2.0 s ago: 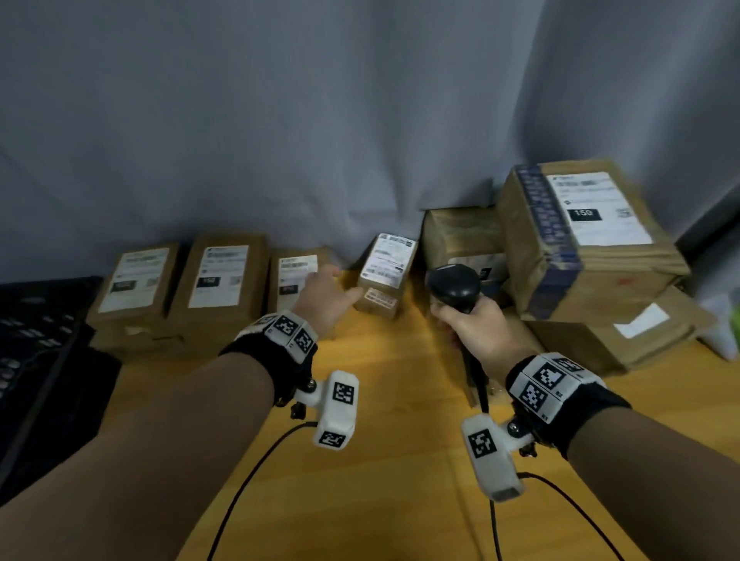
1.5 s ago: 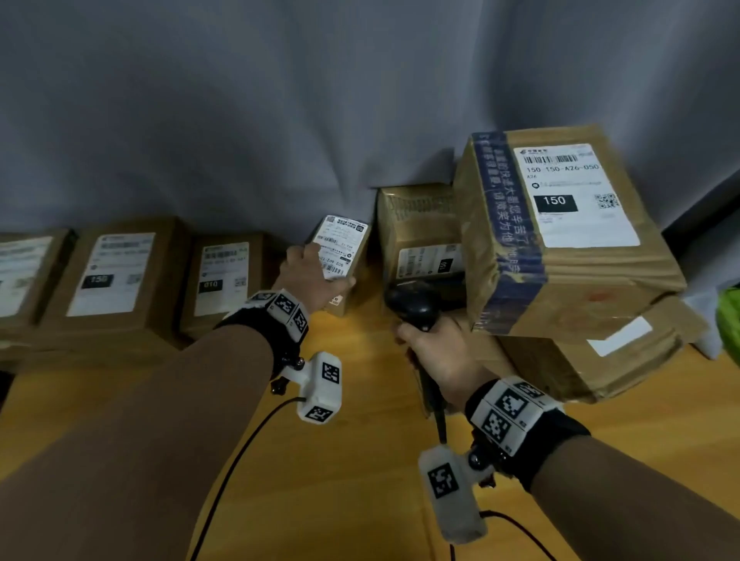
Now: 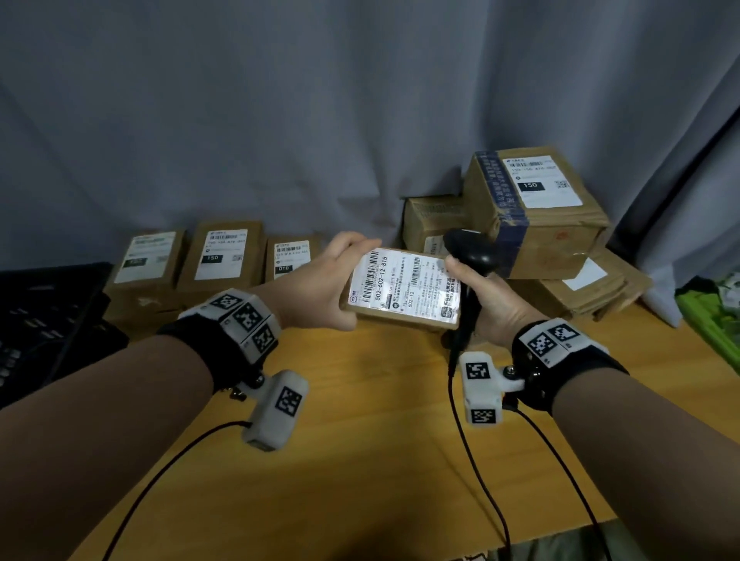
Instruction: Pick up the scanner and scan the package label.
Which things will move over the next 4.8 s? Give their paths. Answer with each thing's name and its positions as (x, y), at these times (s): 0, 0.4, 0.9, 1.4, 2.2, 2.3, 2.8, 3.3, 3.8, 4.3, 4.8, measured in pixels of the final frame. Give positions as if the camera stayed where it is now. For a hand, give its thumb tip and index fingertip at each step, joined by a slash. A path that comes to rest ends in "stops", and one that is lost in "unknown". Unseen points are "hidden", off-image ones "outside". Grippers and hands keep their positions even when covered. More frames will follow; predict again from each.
black handheld barcode scanner: (469, 275) (466, 266) (434, 250) (441, 231) (449, 196) (447, 194) (445, 188) (417, 256) (336, 261) (312, 250) (343, 240)
small narrow cardboard box with white label: (404, 288) (403, 229) (363, 206) (379, 231) (347, 230) (346, 231) (331, 238) (344, 262) (290, 242) (278, 238) (276, 238)
left hand: (355, 318)/(378, 239) (359, 224)/(323, 195) (376, 233)/(343, 219) (388, 228)/(365, 249) (362, 225)/(342, 238) (359, 228)/(339, 239) (347, 245)/(321, 239) (334, 261)/(321, 262) (291, 244)/(289, 258) (261, 241)/(252, 229) (269, 224)/(266, 217)
right hand: (442, 263)/(432, 263) (443, 233)/(433, 240) (401, 222)/(402, 231) (402, 234)/(418, 216) (413, 210)/(418, 214) (413, 205)/(417, 210) (408, 197)/(421, 205) (380, 256)/(386, 251) (308, 267)/(315, 260) (288, 252)/(296, 248) (317, 240)/(320, 239)

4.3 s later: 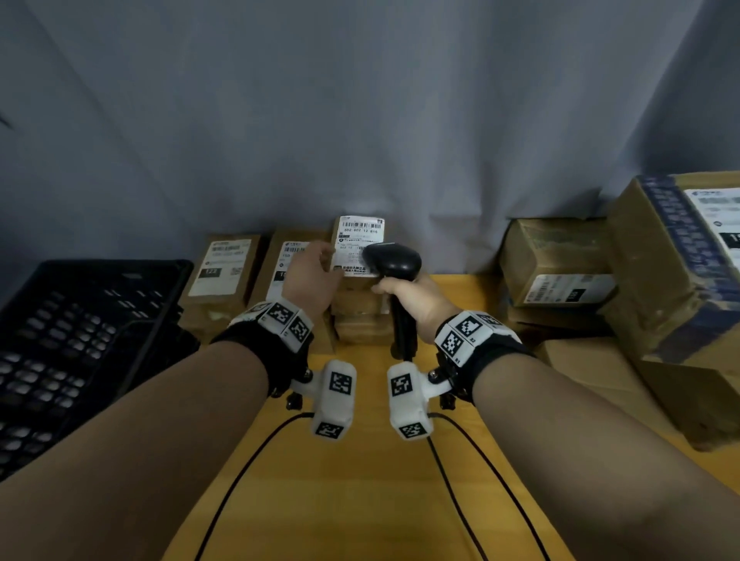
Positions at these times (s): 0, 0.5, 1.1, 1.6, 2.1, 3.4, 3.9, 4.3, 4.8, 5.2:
black handheld barcode scanner: (398, 287) (439, 282) outside outside outside (594, 332) (646, 281) (624, 290) (649, 305) (628, 328)
large cardboard box with blue tape: (682, 266) (682, 266) (682, 266) (729, 273) (698, 230) (474, 321) (456, 312) (451, 302) (453, 303) (466, 295)
left hand: (340, 268)/(331, 250) (352, 252)/(348, 242) (540, 232)/(539, 228) outside/(641, 274) (713, 232)/(640, 254) (474, 321)/(420, 270) (459, 309)/(398, 264) (474, 296)/(392, 255) (469, 301)/(394, 260) (451, 281)/(380, 265)
right hand: (370, 287)/(379, 281) (407, 278)/(411, 277) (728, 206)/(726, 208) outside outside (550, 342)/(557, 308) (590, 265)/(597, 286) (572, 278)/(577, 296) (591, 290)/(606, 313) (588, 319)/(576, 309)

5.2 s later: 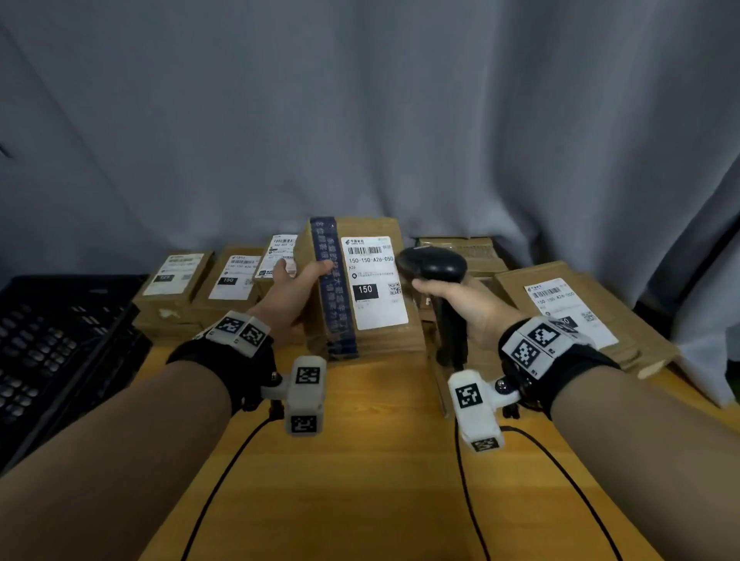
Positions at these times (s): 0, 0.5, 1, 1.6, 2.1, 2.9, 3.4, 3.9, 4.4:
black handheld barcode scanner: (441, 291) (368, 268) (251, 257) (281, 277) (327, 282) (638, 310) (587, 339) (577, 337) (587, 305)
large cardboard box with blue tape: (361, 287) (304, 241) (190, 246) (218, 255) (213, 259) stops
taped cardboard box with 150 label: (569, 315) (569, 315) (569, 315) (569, 315) (569, 315) (569, 315) (502, 321) (499, 323) (508, 296)
left hand: (328, 264)/(288, 260) (282, 254)/(266, 236) (153, 252)/(137, 256) (203, 267)/(179, 236) (252, 261)/(251, 241) (511, 323)/(498, 329) (506, 323)/(466, 325) (470, 321)/(462, 340) (481, 319)/(440, 297)
right hand: (410, 284)/(414, 283) (338, 260)/(341, 255) (220, 247)/(232, 247) (253, 265)/(271, 263) (301, 273)/(311, 271) (612, 323)/(629, 317) (564, 340)/(567, 341) (548, 324)/(554, 337) (562, 293)/(568, 292)

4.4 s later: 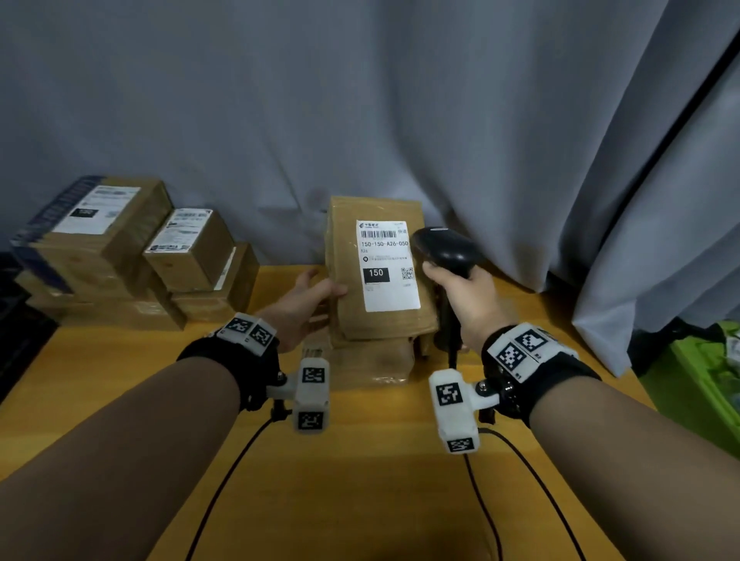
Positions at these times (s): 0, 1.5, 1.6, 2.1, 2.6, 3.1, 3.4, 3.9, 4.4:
black handheld barcode scanner: (447, 275) (438, 224) (433, 221) (423, 225) (429, 232) (406, 236) (384, 221) (233, 287) (166, 367)
taped cardboard box with 150 label: (380, 268) (346, 244) (340, 242) (339, 247) (347, 251) (338, 253) (321, 250) (191, 329) (123, 379)
left hand: (350, 292)/(325, 270) (325, 248)/(283, 216) (320, 245)/(278, 214) (321, 249)/(279, 221) (331, 251)/(290, 223) (322, 254)/(282, 226) (291, 252)/(262, 232) (150, 312)/(150, 291) (83, 355)/(94, 361)
right hand: (424, 263)/(431, 262) (403, 216)/(416, 237) (396, 212)/(409, 233) (386, 215)/(396, 235) (392, 220)/(401, 240) (368, 228)/(379, 244) (349, 214)/(353, 218) (210, 274)/(217, 279) (138, 358)/(153, 359)

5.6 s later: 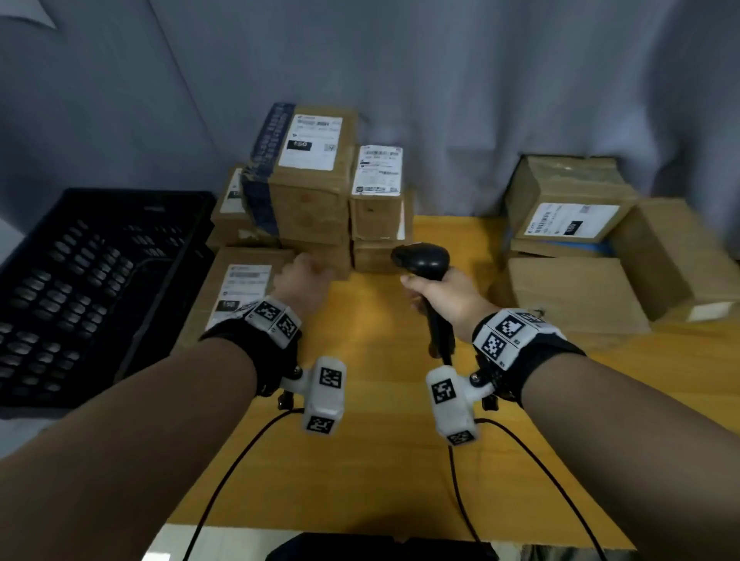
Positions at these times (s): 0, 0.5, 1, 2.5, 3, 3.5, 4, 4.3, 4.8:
black handheld barcode scanner: (430, 288) (638, 288) (651, 296) (615, 330) (614, 328) (634, 287) (660, 263) (674, 253) outside
flat cardboard box with 150 label: (572, 300) (572, 300) (536, 282) (515, 317) (522, 311) (542, 275) (561, 245) (560, 242) (527, 216)
left hand: (331, 268)/(321, 267) (503, 275)/(482, 274) (548, 265)/(505, 262) (499, 292)/(462, 272) (526, 279)/(489, 261) (514, 230)/(510, 237) (556, 218)/(537, 224) (586, 224)/(526, 221) (558, 202)/(511, 220)
right hand: (401, 278)/(405, 289) (614, 292)/(617, 285) (626, 302)/(625, 289) (583, 323)/(591, 324) (581, 332)/(591, 316) (606, 278)/(612, 270) (632, 248)/(630, 244) (646, 240)/(641, 235) (698, 143)/(700, 167)

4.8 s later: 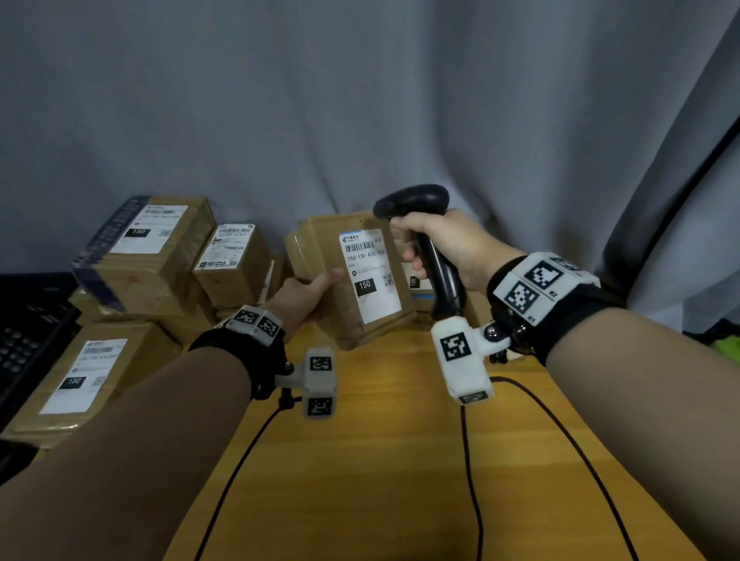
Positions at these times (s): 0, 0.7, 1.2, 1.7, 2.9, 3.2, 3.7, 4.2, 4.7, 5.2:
black handheld barcode scanner: (427, 234) (419, 239) (411, 244) (409, 277) (413, 298) (359, 350) (250, 377) (198, 371) (245, 351) (451, 296)
flat cardboard box with 150 label: (353, 278) (340, 278) (339, 277) (331, 267) (325, 313) (289, 355) (177, 383) (118, 375) (140, 355) (140, 355)
left hand: (343, 268)/(328, 283) (330, 265)/(309, 279) (328, 265)/(310, 278) (326, 258)/(317, 267) (311, 297)/(285, 297) (272, 332)/(263, 348) (164, 349)/(167, 350) (117, 371)/(110, 350) (161, 338)/(147, 353) (324, 285)/(325, 286)
right hand: (391, 223)/(400, 240) (379, 232)/(393, 251) (371, 238)/(385, 257) (372, 271)/(383, 282) (381, 292)/(384, 285) (329, 346)/(336, 347) (216, 373)/(232, 373) (162, 370)/(184, 364) (210, 351)/(229, 348) (423, 292)/(434, 296)

